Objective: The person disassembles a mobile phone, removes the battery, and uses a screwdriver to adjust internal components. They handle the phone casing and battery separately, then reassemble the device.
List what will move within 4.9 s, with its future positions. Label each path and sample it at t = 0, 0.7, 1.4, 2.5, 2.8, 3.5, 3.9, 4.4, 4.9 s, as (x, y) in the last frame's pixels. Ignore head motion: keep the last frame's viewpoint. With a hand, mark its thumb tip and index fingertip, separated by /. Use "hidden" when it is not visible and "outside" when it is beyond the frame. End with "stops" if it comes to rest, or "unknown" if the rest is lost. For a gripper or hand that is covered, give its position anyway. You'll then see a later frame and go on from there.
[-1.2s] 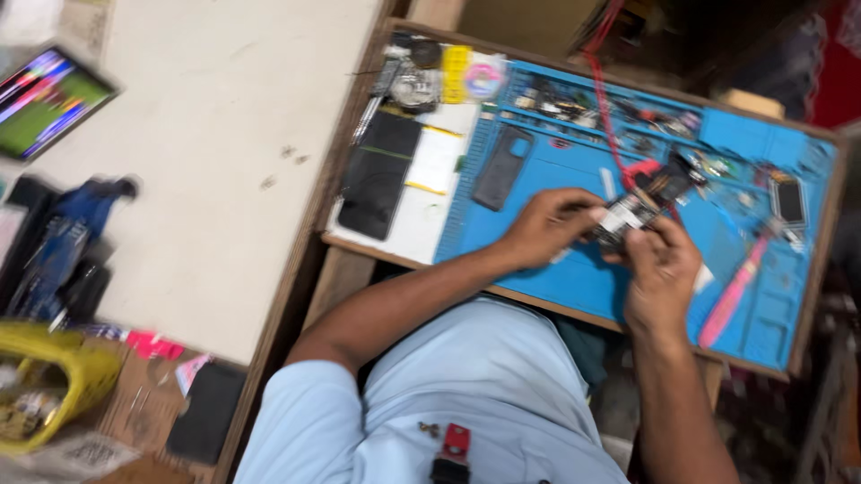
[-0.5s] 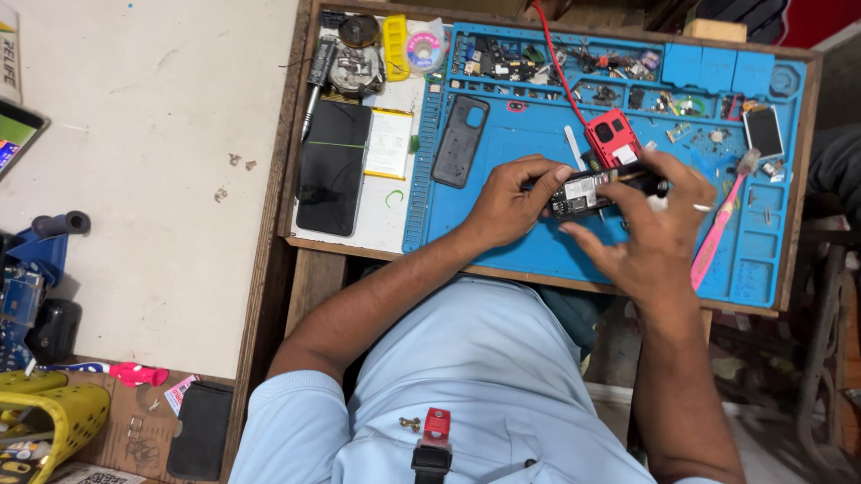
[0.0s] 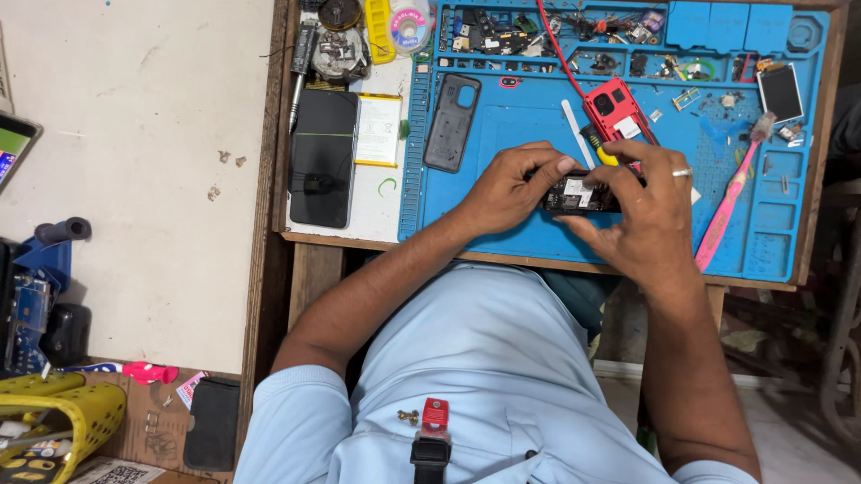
black opened phone body with exposed circuit board: (596, 195) (583, 184) (601, 202) (584, 194) (576, 188) (554, 209) (553, 210) (545, 204) (519, 189)
thin flat metal tweezers: (579, 136) (579, 136) (579, 136) (579, 136) (579, 136) (579, 136) (579, 136) (579, 136) (577, 167)
left hand: (570, 162)/(580, 170) (583, 206)/(587, 164) (584, 221)/(602, 186) (580, 234)/(600, 156) (569, 222)/(587, 154) (546, 157)/(587, 187) (557, 162)/(591, 184) (536, 141)/(585, 171) (493, 131)/(555, 141)
right hand: (563, 218)/(594, 179) (570, 187)/(614, 171) (567, 193)/(623, 197) (550, 207)/(611, 183) (553, 221)/(606, 182) (587, 180)/(592, 164) (589, 179)/(594, 161) (611, 169)/(609, 156) (589, 198)/(601, 170)

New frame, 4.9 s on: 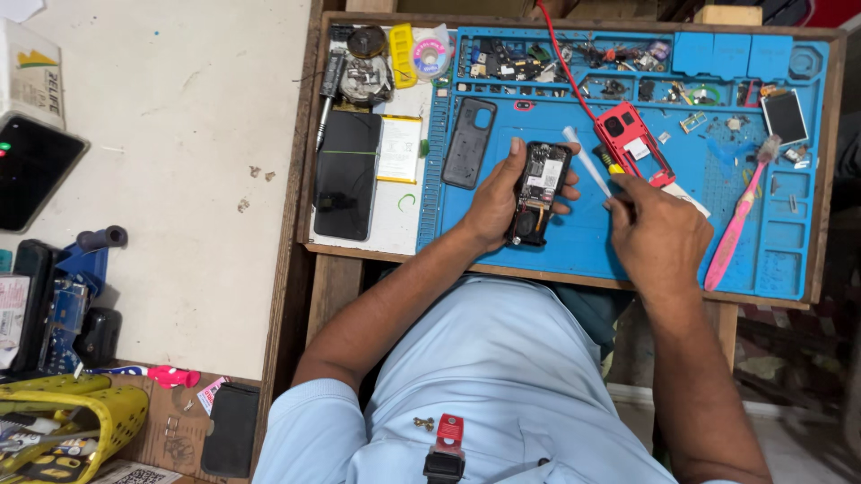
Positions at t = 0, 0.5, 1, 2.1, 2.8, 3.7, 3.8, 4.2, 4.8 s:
black opened phone body with exposed circuit board: (538, 195) (546, 202) (562, 205) (549, 211) (562, 232) (568, 232) (567, 234) (573, 238) (573, 220)
thin flat metal tweezers: (596, 175) (663, 228) (669, 192) (679, 183) (670, 170) (653, 166) (644, 169) (643, 166) (716, 171)
left hand: (513, 139)/(573, 149) (550, 168)/(577, 147) (565, 169)/(593, 149) (549, 183)/(583, 156) (576, 198)/(593, 231) (589, 194)/(599, 236) (591, 198)/(599, 240) (597, 207)/(597, 250) (584, 178)/(615, 200)
right hand: (608, 204)/(619, 177) (652, 179)/(655, 180) (621, 169)/(631, 169) (627, 169)/(634, 166) (620, 177)/(632, 167) (616, 187)/(624, 179) (617, 190)/(623, 182) (622, 195)/(624, 184) (653, 174)/(662, 169)

